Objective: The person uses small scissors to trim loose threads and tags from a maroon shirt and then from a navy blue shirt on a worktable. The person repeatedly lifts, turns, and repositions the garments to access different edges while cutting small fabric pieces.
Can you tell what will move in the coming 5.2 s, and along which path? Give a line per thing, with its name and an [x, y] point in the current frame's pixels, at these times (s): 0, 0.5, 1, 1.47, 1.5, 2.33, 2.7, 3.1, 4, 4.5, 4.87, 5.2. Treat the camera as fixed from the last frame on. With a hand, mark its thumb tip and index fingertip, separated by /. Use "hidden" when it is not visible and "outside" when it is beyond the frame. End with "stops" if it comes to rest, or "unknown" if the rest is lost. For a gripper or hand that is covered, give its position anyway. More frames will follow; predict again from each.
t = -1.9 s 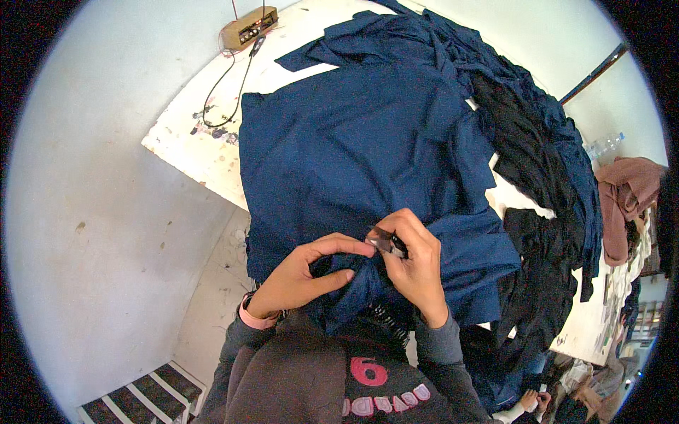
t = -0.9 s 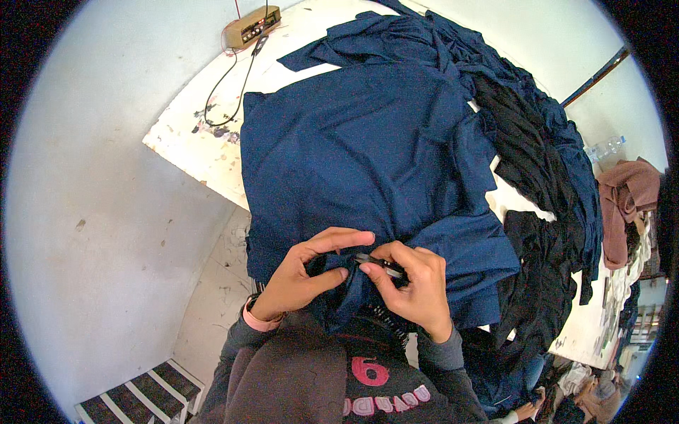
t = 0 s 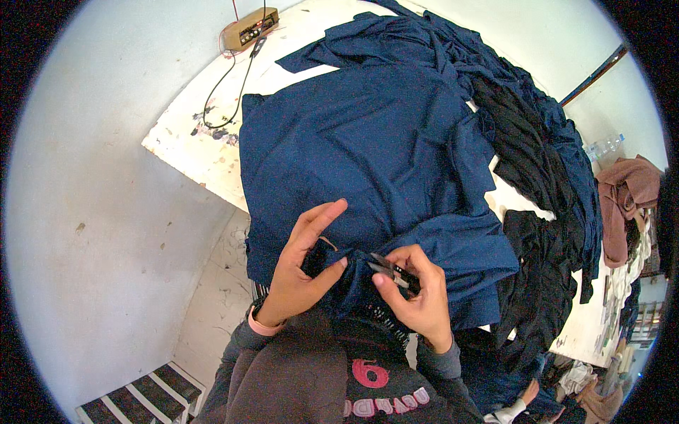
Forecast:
small black thread snips: [395, 273] [387, 274] [387, 274] [386, 275] [387, 275] [376, 264] [377, 266] [378, 265] [437, 270] [413, 247] [409, 241] [385, 275]
left hand: [339, 262]/[343, 206] [352, 272]/[365, 220] stops
right hand: [373, 273]/[389, 265] [380, 277]/[397, 276] [379, 278]/[398, 277] [378, 279]/[398, 279] [377, 278]/[399, 279] [384, 272]/[384, 251] [384, 273]/[381, 254] [383, 272]/[382, 256] [395, 261]/[407, 253] [371, 232]/[387, 232] [356, 236]/[376, 218] [369, 254]/[374, 244]

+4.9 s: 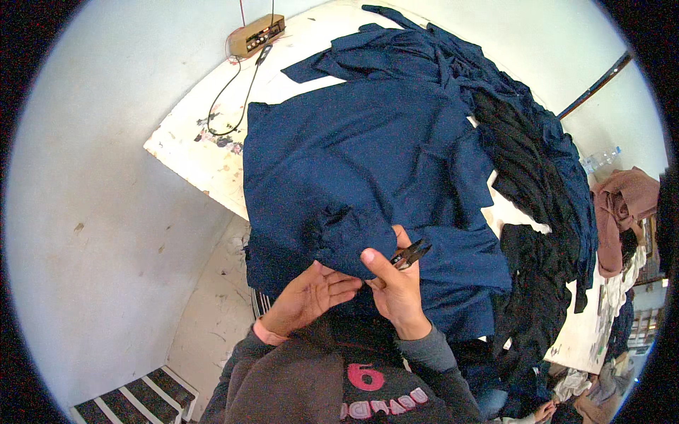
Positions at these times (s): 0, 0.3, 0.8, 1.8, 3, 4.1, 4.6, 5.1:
navy blue shirt with white flower: [367, 199] [369, 198] [369, 201] [365, 201] [371, 197] [410, 129] [364, 145] [367, 141]
small black thread snips: [411, 254] [387, 287] [350, 323] [369, 339] hidden hidden [454, 191] [521, 199]
left hand: [316, 259]/[347, 263] [337, 266]/[321, 243] [308, 248]/[297, 242] [355, 294]/[357, 291] [269, 232]/[273, 214] [274, 130]/[278, 109] [304, 167]/[301, 176] [303, 151]/[300, 169]
right hand: [360, 249]/[379, 232] [371, 266]/[376, 258] [357, 300]/[345, 291] [365, 312]/[358, 308] [361, 320]/[380, 243] [605, 51]/[597, 59] [433, 202]/[445, 187] [508, 196]/[528, 190]

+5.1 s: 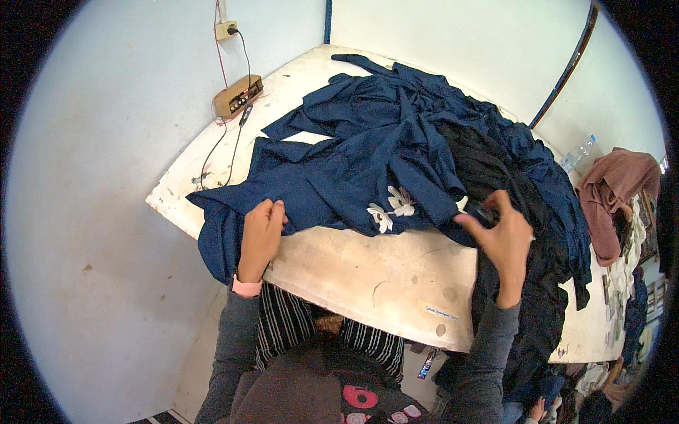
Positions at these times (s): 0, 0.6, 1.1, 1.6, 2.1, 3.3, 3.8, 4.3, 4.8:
navy blue shirt with white flower: [334, 189] [307, 224] [330, 176] [348, 255] [348, 250] [336, 252] [347, 259] stops
small black thread snips: [485, 215] hidden hidden [480, 203] [374, 337] hidden [436, 207] [412, 190] [508, 200]
left hand: [283, 203]/[282, 219] [218, 325]/[252, 264] [153, 249]/[183, 188] [217, 236]/[215, 226] [275, 236]/[284, 224] [165, 182]/[168, 188] [224, 215]/[221, 211] [229, 220]/[232, 223] [219, 216]/[224, 222]
right hand: [472, 215]/[491, 205] [393, 228]/[416, 211] [597, 198]/[609, 173] [468, 214]/[476, 188] [381, 334]/[370, 316] [595, 222]/[600, 205] [424, 214]/[428, 201] [407, 191]/[408, 183] [503, 194]/[507, 190]

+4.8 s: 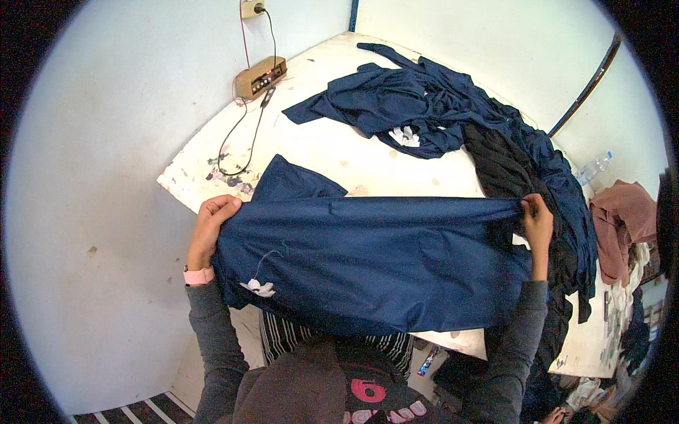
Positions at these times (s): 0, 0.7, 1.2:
small black thread snips: [527, 208] [555, 216] [546, 216]
left hand: [238, 202]/[242, 208] [255, 200]/[251, 205] [234, 169]/[244, 153]
right hand: [523, 202]/[527, 198] [539, 208]/[543, 215] [534, 209]/[534, 216]

